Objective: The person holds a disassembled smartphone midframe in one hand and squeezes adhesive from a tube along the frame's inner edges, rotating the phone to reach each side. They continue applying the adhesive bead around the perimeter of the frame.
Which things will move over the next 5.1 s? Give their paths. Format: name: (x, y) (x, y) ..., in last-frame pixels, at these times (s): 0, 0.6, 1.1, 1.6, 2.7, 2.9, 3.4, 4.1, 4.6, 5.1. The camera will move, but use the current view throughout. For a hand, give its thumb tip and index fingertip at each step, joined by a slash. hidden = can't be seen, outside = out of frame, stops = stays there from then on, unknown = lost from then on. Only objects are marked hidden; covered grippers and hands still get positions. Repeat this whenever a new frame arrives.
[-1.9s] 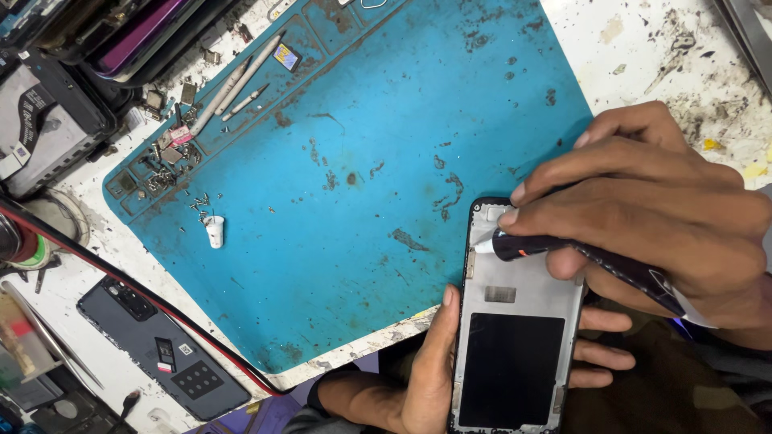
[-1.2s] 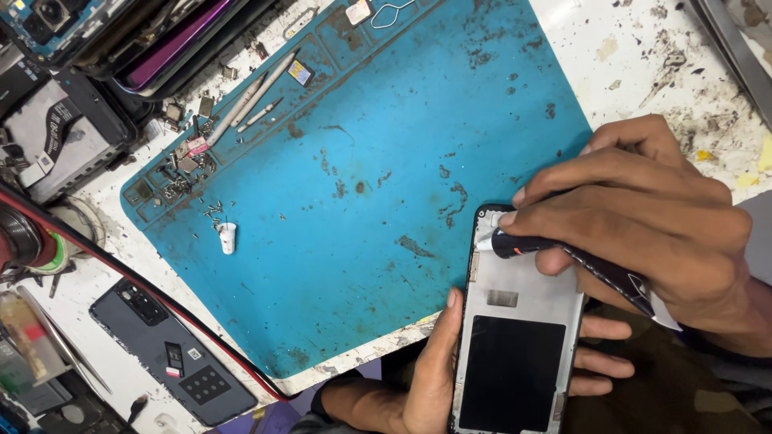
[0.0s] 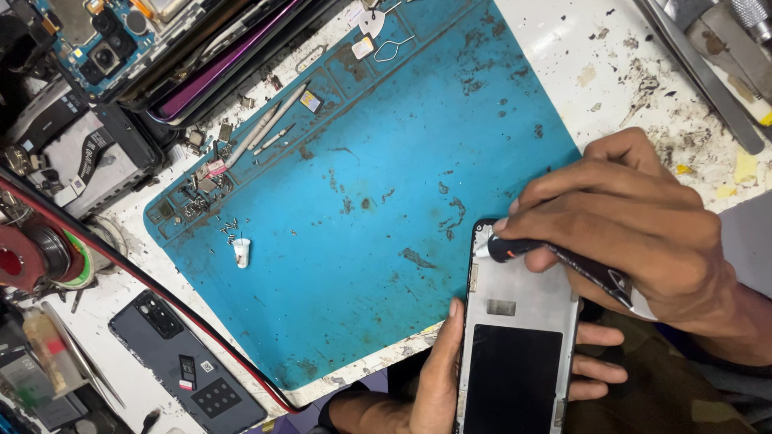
black adhesive tube with white nozzle: (567, 259) (577, 255) (573, 263) (570, 257) (566, 246) (564, 243) (560, 242) (561, 232) (563, 229) (568, 228)
right hand: (516, 262)/(510, 236) (525, 262)/(523, 234) (524, 280)/(517, 240) (529, 248)/(524, 231) (543, 235)/(526, 217) (548, 234)/(522, 213) (534, 237)/(514, 218) (545, 227)/(519, 207) (541, 226)/(521, 204) (556, 225)/(525, 203)

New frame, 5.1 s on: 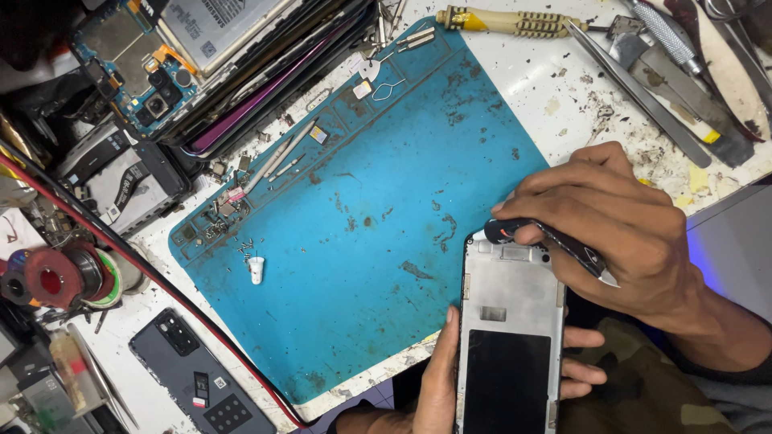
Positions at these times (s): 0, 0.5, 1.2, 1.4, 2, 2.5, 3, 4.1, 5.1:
silver and black smartphone midframe: (511, 333) (510, 331) (510, 331) (509, 331) (510, 332) (526, 343) (610, 410) (565, 343) (533, 362)
black adhesive tube with white nozzle: (545, 234) (545, 232) (543, 237) (539, 241) (538, 250) (723, 173) outside outside outside
left hand: (447, 301)/(561, 300) (444, 300)/(561, 299) (445, 297)/(559, 297) (445, 297)/(559, 297) (447, 299)/(561, 299) (461, 310)/(582, 310) outside/(650, 289) (452, 353)/(610, 242) (420, 330)/(635, 318)
right hand: (536, 233)/(509, 215) (540, 230)/(512, 208) (520, 232)/(507, 218) (517, 240)/(503, 224) (511, 254)/(503, 231) (761, 171)/(688, 140) outside/(740, 148) outside/(753, 154) outside/(760, 155)

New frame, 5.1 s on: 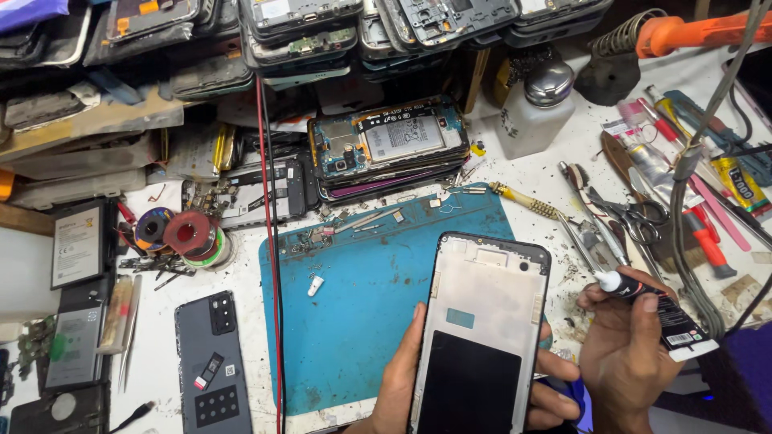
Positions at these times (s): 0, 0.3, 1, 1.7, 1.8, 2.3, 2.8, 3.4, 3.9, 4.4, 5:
silver and black smartphone midframe: (479, 335) (485, 337) (489, 355) (511, 371) (510, 367) (515, 355) (514, 349) (496, 345) (476, 332) (484, 318) (498, 348)
black adhesive tube with white nozzle: (659, 310) (660, 310) (661, 310) (659, 314) (660, 312) (660, 317) (662, 318) (659, 319) (651, 327) (653, 321) (672, 318)
left hand: (417, 296)/(540, 320) (419, 295)/(544, 301) (414, 322)/(540, 307) (442, 337)/(572, 333) (439, 331)/(566, 330) (442, 307)/(569, 335) (447, 303)/(578, 342) (427, 300)/(556, 303) (406, 319)/(515, 285) (511, 383)/(451, 268) (533, 406)/(465, 289)
right hand: (651, 300)/(628, 286) (653, 302)/(630, 284) (653, 305)/(632, 287) (661, 308)/(634, 283) (659, 309)/(632, 287) (668, 312)/(637, 292) (668, 314)/(637, 292) (669, 320)/(637, 295) (652, 318)/(643, 291) (661, 320)/(632, 288) (688, 328)/(651, 300)

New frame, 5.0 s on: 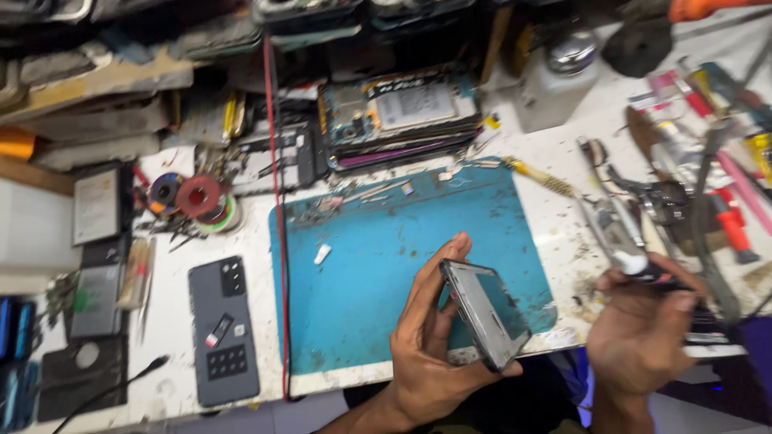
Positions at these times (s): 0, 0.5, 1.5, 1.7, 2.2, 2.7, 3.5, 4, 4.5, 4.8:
silver and black smartphone midframe: (485, 313) (449, 330) (412, 318) (413, 309) stops
black adhesive tube with white nozzle: (675, 295) (579, 311) (436, 306) (437, 294) (433, 289) (431, 299) stops
left hand: (516, 372)/(455, 253) (444, 393)/(412, 268) (357, 363)/(375, 255) (357, 348)/(374, 249) (353, 348)/(373, 244) (356, 352)/(374, 247) (360, 348)/(377, 249) (365, 350)/(377, 249) stops
right hand: (691, 305)/(655, 276) (572, 311)/(529, 296) (407, 304)/(396, 300) (410, 291)/(399, 289) (418, 291)/(406, 285) (413, 305)/(400, 292) (413, 304)/(401, 289) (412, 308)/(399, 297) (409, 309)/(400, 293) (408, 304)/(401, 290)

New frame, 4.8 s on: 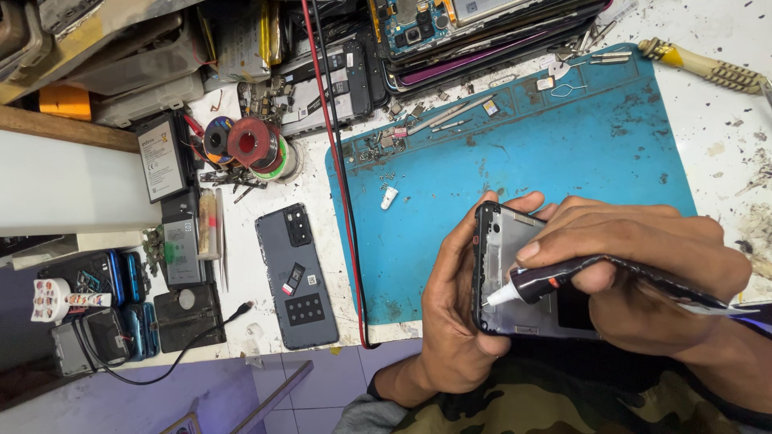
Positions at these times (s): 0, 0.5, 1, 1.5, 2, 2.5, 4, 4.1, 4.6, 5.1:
silver and black smartphone midframe: (552, 275) (553, 276) (550, 278) (546, 310) (557, 251) (515, 257) (501, 249) (501, 249) (507, 264) (522, 279)
black adhesive tube with white nozzle: (601, 266) (600, 267) (598, 266) (725, 175) (695, 222) (545, 260) (529, 260) (528, 260) (557, 246) outside
left hand: (501, 345)/(488, 191) (501, 347)/(489, 192) (499, 346)/(483, 196) (426, 291)/(522, 211) (498, 328)/(478, 186) (456, 333)/(438, 202) (449, 320)/(435, 197) (450, 319)/(435, 198) (451, 338)/(429, 208) (487, 335)/(430, 224)
right hand: (569, 275)/(540, 247) (566, 274)/(538, 247) (560, 271)/(546, 239) (746, 184)/(693, 180) (678, 210)/(628, 190) (517, 272)/(493, 264) (496, 267)/(478, 249) (498, 266)/(476, 252) (514, 244)/(499, 242) outside

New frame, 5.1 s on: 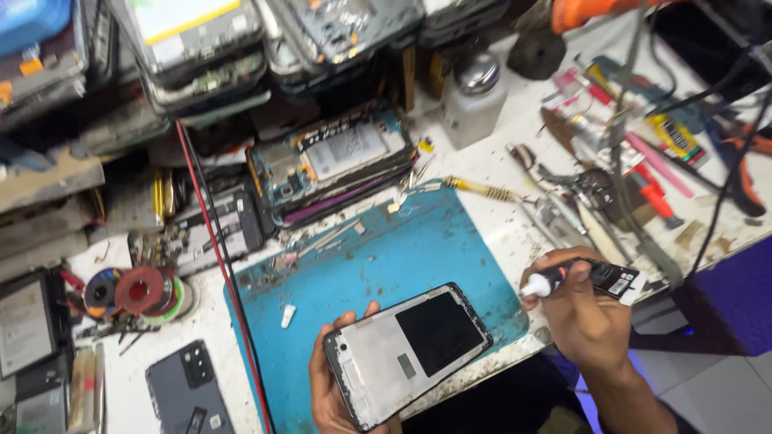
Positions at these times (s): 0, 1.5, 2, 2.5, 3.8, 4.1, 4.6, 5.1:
silver and black smartphone midframe: (407, 353) (402, 332) (405, 332) (425, 350) (394, 322) stops
black adhesive tube with white nozzle: (585, 278) hidden outside (487, 321) (408, 305) stops
left hand: (386, 407)/(333, 326) (317, 322)/(333, 301) (331, 317)/(357, 300) (425, 425)/(359, 321) (359, 395)/(337, 298) (361, 391)/(337, 297) (380, 363)/(340, 295) (369, 378)/(342, 297)

